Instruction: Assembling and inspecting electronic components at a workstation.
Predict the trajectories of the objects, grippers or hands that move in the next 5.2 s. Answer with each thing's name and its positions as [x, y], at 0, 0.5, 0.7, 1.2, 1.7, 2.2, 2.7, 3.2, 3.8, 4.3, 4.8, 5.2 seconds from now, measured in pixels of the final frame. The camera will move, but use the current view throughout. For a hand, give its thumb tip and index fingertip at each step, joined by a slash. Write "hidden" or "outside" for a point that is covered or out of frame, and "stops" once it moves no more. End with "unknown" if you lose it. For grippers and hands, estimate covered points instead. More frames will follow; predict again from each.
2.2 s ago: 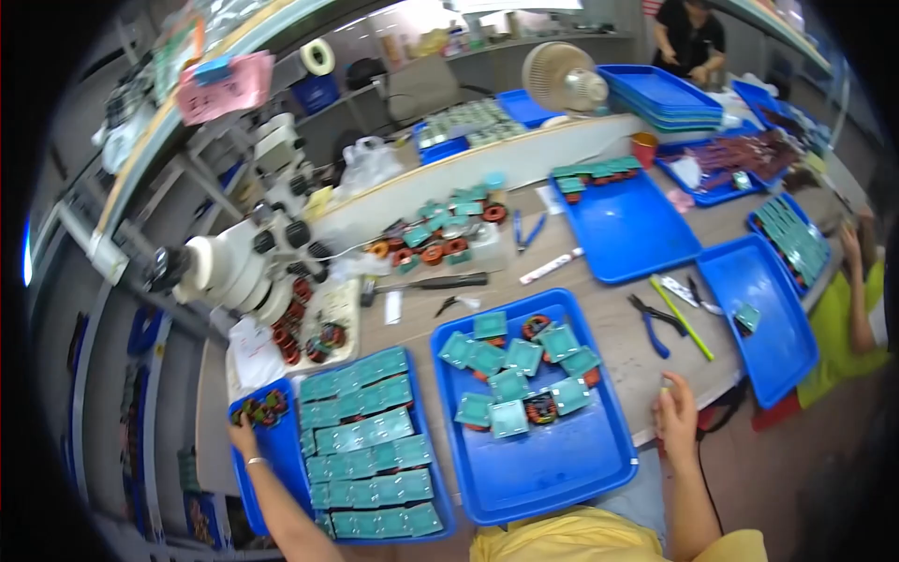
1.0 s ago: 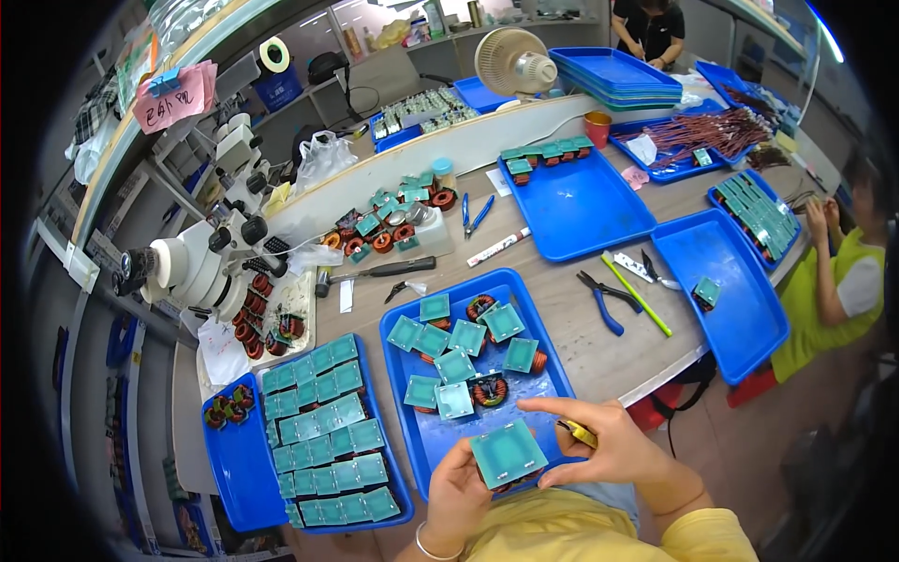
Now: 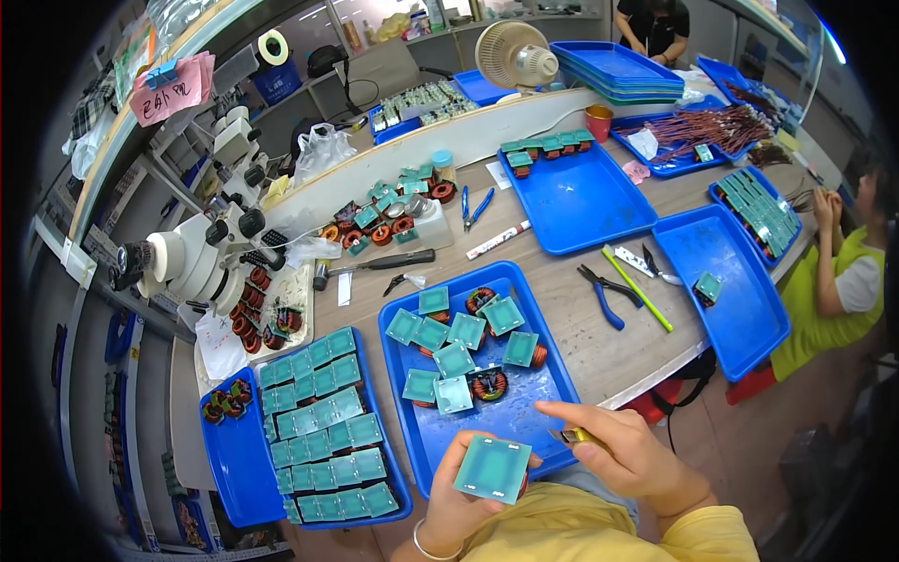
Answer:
copper coil inductor with square green base: [493, 469] [501, 482] [495, 465] [495, 470] [500, 471] [498, 466] [506, 466] [536, 465] [547, 464] stops
left hand: [503, 505]/[490, 442] [534, 523]/[487, 454] [522, 501]/[486, 444] [533, 505]/[487, 452] [532, 503]/[487, 451] [528, 494]/[485, 451] [538, 492]/[496, 451] [572, 489]/[532, 449] [590, 483]/[549, 446] [589, 490]/[542, 451] [597, 493]/[542, 448] [589, 491]/[541, 448]
right hand: [578, 450]/[550, 414] [565, 471]/[538, 457] [560, 447]/[549, 428] [569, 444]/[553, 421] [558, 467]/[535, 452] [560, 450]/[544, 431] [557, 466]/[539, 448] [600, 464]/[585, 447] [620, 466]/[610, 451] [605, 464]/[593, 446] stops

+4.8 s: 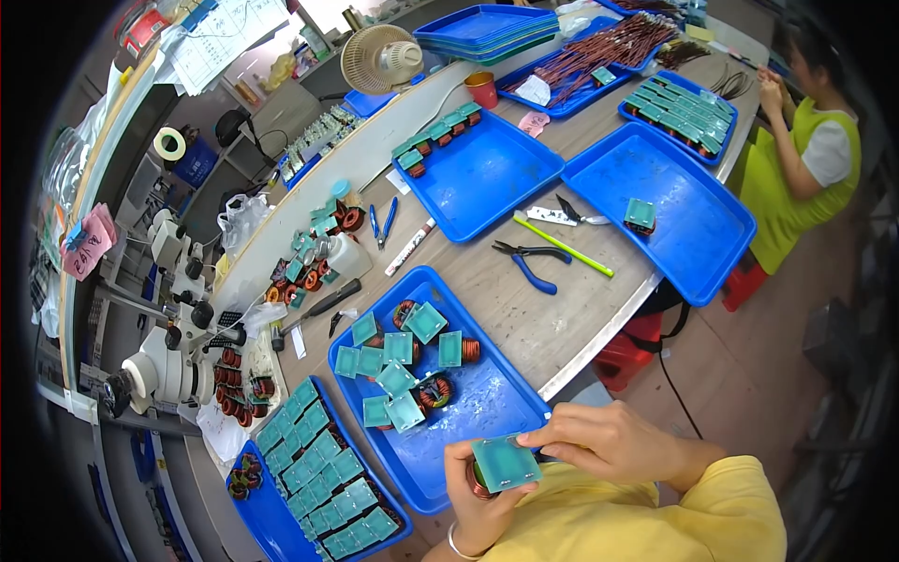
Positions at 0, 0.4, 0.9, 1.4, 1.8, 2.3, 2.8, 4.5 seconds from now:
copper coil inductor with square green base: [504, 464] [501, 464] [496, 461] [493, 462] [490, 464] [475, 468] [483, 474] [472, 461]
left hand: [538, 487]/[482, 448] [541, 481]/[480, 448] [535, 477]/[474, 447] [529, 477]/[471, 447] [523, 480]/[469, 449] [477, 498]/[468, 451] [524, 496]/[456, 455] [501, 482]/[459, 447]
right hand: [551, 453]/[525, 438] [546, 455]/[521, 438] [538, 455]/[513, 438] [538, 455]/[512, 434] [536, 460]/[509, 440] [538, 467]/[511, 451] [525, 464]/[501, 449] [541, 437]/[519, 417]

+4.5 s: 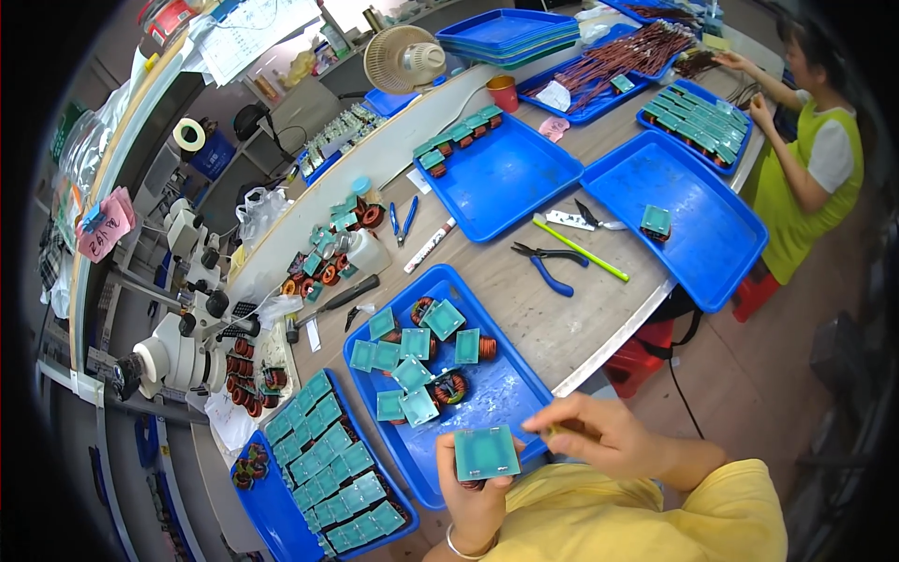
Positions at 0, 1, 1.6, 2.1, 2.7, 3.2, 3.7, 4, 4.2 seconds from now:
left hand: [515, 477]/[473, 441] [522, 460]/[464, 443] [528, 473]/[461, 438] [532, 477]/[478, 438] [526, 462]/[471, 442] [533, 471]/[476, 444] [533, 468]/[474, 445] stops
right hand: [555, 433]/[535, 412] [541, 473]/[517, 454] [546, 476]/[523, 464] [550, 474]/[522, 463] [543, 449]/[524, 432] [547, 477]/[522, 464] [548, 473]/[518, 456] stops

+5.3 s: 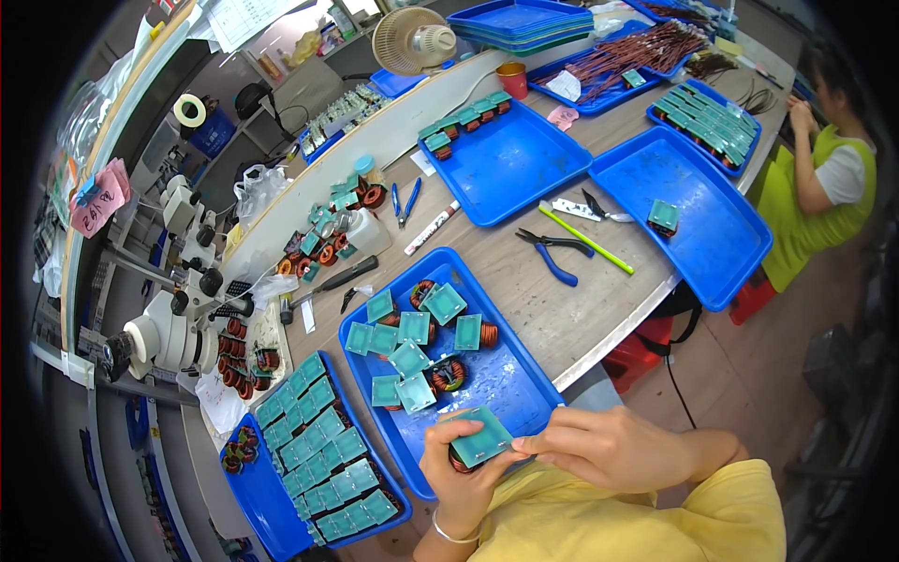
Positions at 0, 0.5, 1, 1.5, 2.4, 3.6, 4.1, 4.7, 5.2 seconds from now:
copper coil inductor with square green base: [479, 440] [482, 434] [490, 437] [490, 433] [490, 431] [500, 433] [498, 430] stops
left hand: [528, 450]/[470, 428] [528, 452]/[476, 421] [533, 461]/[485, 424] [530, 449]/[487, 423] [530, 446]/[482, 420] [529, 455]/[495, 421] [531, 445]/[490, 418] stops

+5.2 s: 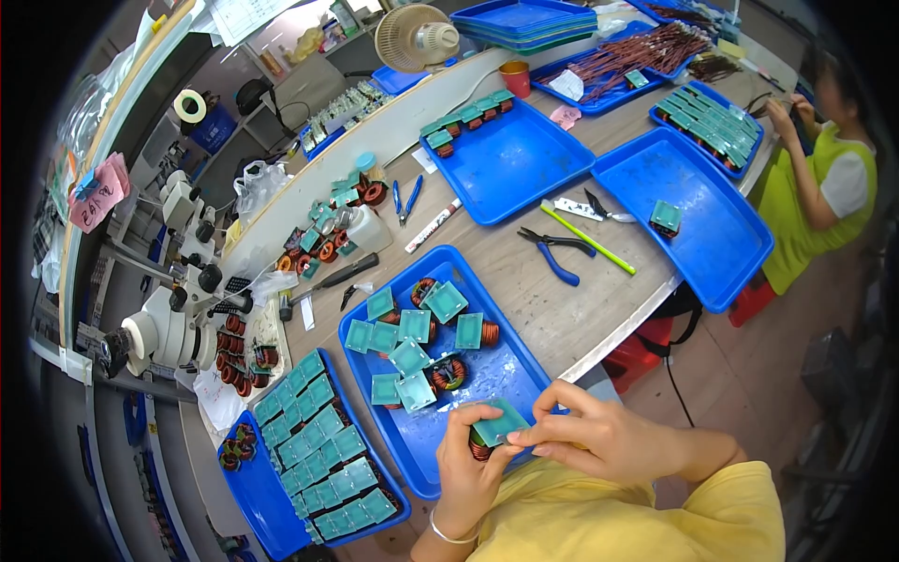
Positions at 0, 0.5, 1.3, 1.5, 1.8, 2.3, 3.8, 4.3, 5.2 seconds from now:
copper coil inductor with square green base: [497, 424] [494, 428] [503, 424] [501, 421] [506, 432] [518, 438] [497, 456] [507, 469] [493, 463]
yellow utility knife: hidden hidden hidden hidden [575, 409] [562, 412] [571, 441] [562, 445] [546, 451]
left hand: [526, 438]/[490, 415] [521, 436]/[490, 416] [542, 439]/[502, 414] [538, 436]/[496, 413] [524, 445]/[493, 397] [471, 465]/[513, 382] [456, 470]/[515, 431] [442, 457]/[524, 453] [430, 443]/[514, 454]
right hand: [544, 450]/[518, 435] [542, 439]/[518, 423] [553, 454]/[527, 437] [550, 450]/[524, 433] [554, 426]/[532, 392] [522, 472]/[511, 386] [568, 451]/[537, 434] [554, 453]/[510, 452] [560, 453]/[523, 446]

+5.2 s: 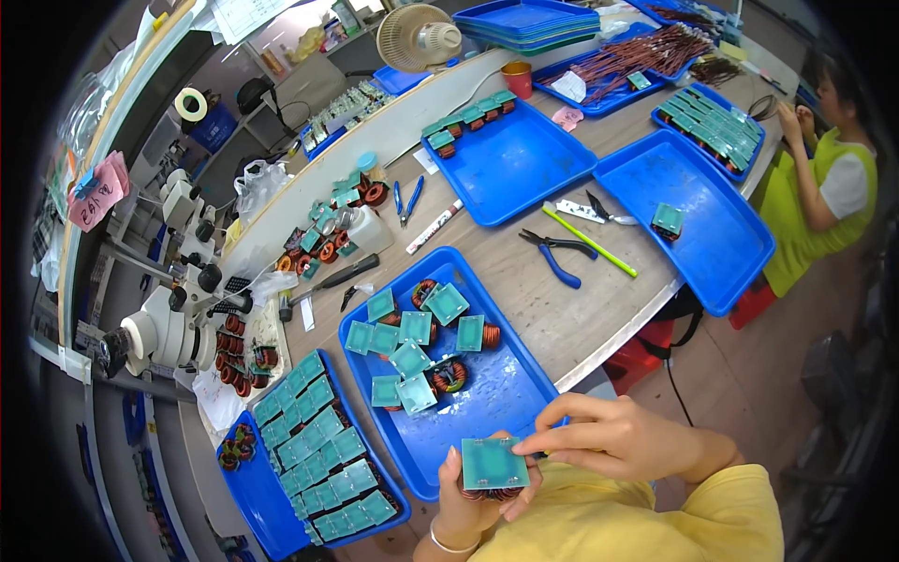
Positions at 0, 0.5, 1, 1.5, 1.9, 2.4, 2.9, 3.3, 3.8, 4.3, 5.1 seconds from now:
copper coil inductor with square green base: [494, 465] [502, 464] [501, 462] [506, 465] [498, 425] [484, 427] [473, 428] [473, 426] [482, 407] hidden hidden
yellow utility knife: [548, 454] hidden hidden hidden [559, 364] [569, 343] [576, 336] [575, 336] [570, 334] [573, 348] [568, 346]
left hand: [432, 445]/[516, 456] [450, 452]/[519, 439] [442, 442]/[515, 445] [452, 451]/[521, 446] [463, 417]/[496, 406] [443, 418]/[460, 417] [449, 427]/[463, 424] [456, 423]/[469, 417] [457, 403]/[484, 404] [485, 414]/[504, 420] [470, 420]/[483, 407]
right hand: [561, 456]/[525, 449] [554, 452]/[521, 442] [553, 455]/[514, 449] [545, 453]/[507, 444] [555, 370]/[536, 346] [558, 312]/[547, 299] [573, 298]/[565, 283] [572, 300]/[564, 285] [565, 302]/[557, 287] [568, 316]/[561, 301] [564, 315]/[554, 299]

